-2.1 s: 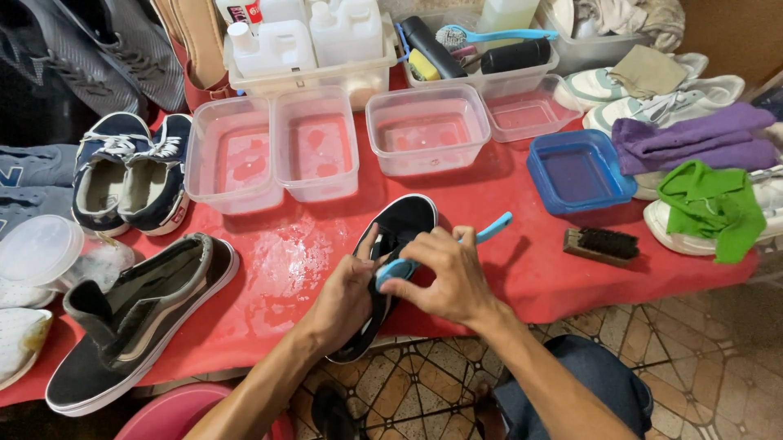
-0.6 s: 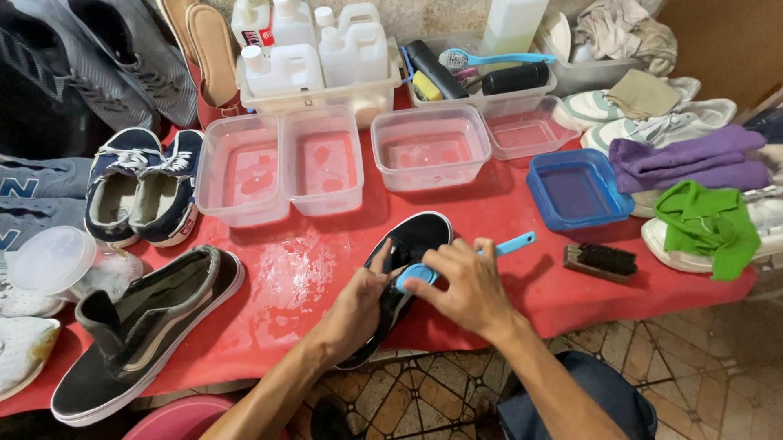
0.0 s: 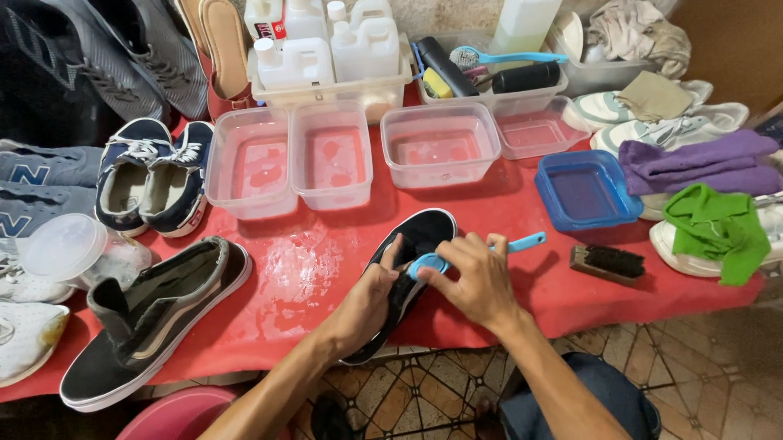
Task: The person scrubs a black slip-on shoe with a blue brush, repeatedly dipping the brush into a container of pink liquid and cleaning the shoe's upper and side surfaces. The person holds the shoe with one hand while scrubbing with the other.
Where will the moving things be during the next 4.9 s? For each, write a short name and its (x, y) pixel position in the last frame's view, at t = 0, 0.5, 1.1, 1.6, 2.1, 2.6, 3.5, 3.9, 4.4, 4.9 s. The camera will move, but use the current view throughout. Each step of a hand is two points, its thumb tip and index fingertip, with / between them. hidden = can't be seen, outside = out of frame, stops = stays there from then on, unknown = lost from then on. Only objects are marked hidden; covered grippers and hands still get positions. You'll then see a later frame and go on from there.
light blue long-handled brush: (475, 254) (465, 266) (466, 263) (465, 259) (459, 255) (457, 255) (455, 263) (467, 251) stops
right hand: (415, 275)/(441, 266) (398, 299)/(429, 282) (399, 286)/(426, 281) (403, 288)/(426, 275) (400, 297)/(426, 271) (399, 305)/(427, 275) (396, 324)/(420, 284) (407, 292)/(438, 275) (409, 285)/(441, 270) (408, 296)/(436, 277)

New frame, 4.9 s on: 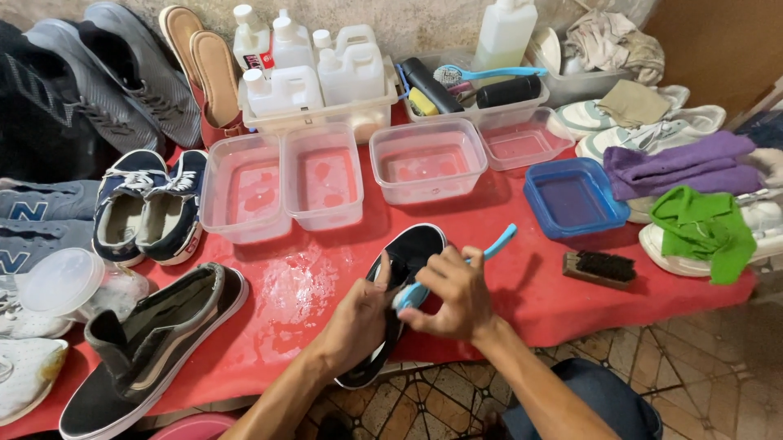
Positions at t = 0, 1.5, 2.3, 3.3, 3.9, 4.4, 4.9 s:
light blue long-handled brush: (456, 269) (457, 279) (456, 275) (497, 260) (495, 258) (494, 257) (510, 212)
left hand: (381, 290)/(394, 248) (392, 332)/(400, 308) (391, 328)/(396, 302) (391, 330)/(398, 298) (396, 313)/(394, 261) (396, 311)/(395, 261) (393, 308)/(395, 260)
right hand: (399, 313)/(427, 292) (399, 318)/(418, 298) (403, 308)/(425, 296) (448, 256)/(459, 261) (426, 264)/(446, 267) (424, 259)/(445, 264) (459, 184)/(476, 185)

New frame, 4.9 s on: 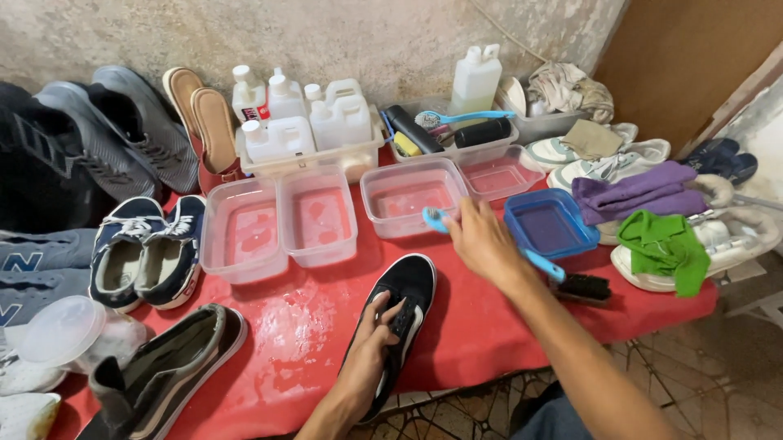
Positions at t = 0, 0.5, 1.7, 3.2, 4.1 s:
black sneaker with white stripe: (391, 330) (386, 331) (368, 327) (356, 337) (365, 329)
light blue long-handled brush: (493, 244) (444, 200) (550, 218) (444, 311) (461, 314)
left hand: (391, 341)/(390, 295) (391, 344)/(392, 297) (353, 348)/(379, 305) (376, 353)/(374, 301) (376, 321)/(383, 306)
right hand: (445, 221)/(460, 221) (435, 186)/(428, 190) (535, 220)/(543, 223) (426, 320)/(417, 311) (409, 327)/(412, 303)

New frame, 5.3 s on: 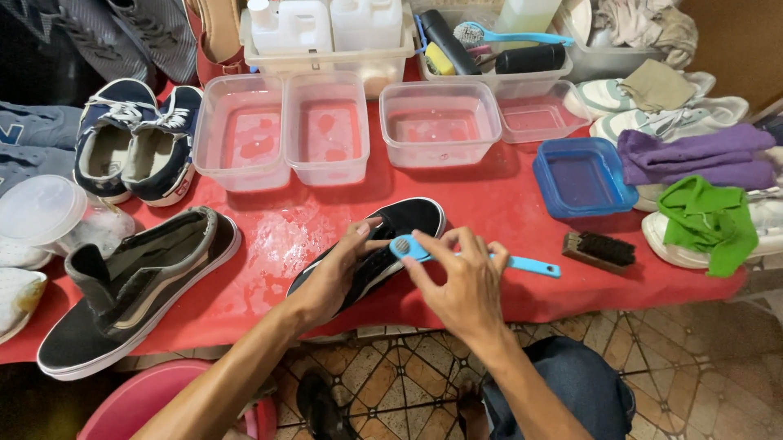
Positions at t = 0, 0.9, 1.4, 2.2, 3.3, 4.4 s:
light blue long-handled brush: (473, 258) (462, 253) (451, 255) (423, 272) (419, 274) (495, 252)
left hand: (363, 229)/(382, 220) (357, 227)/(378, 222) (356, 225)/(380, 219) (349, 225)/(374, 216) (346, 219)/(367, 207) (362, 225)/(385, 214)
right hand: (407, 261)/(416, 238) (403, 264)/(408, 236) (394, 266)/(399, 237) (366, 289)/(371, 259) (363, 299)/(365, 266) (424, 244)/(439, 219)

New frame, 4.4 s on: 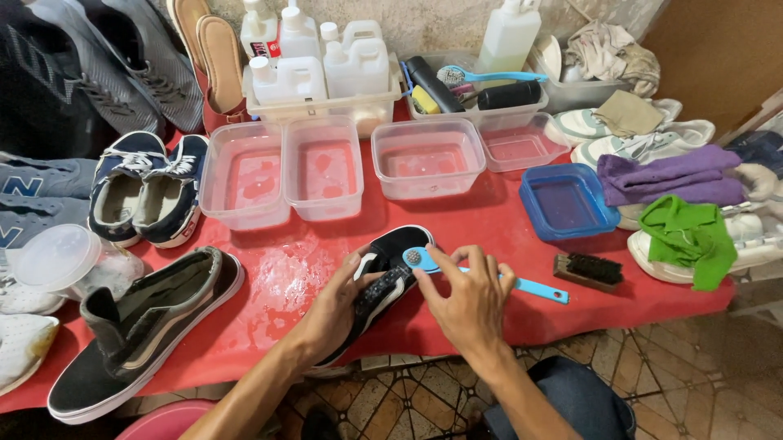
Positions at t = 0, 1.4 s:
light blue long-handled brush: (485, 276) (418, 301)
right hand: (418, 272)/(430, 248) (368, 325)/(367, 292)

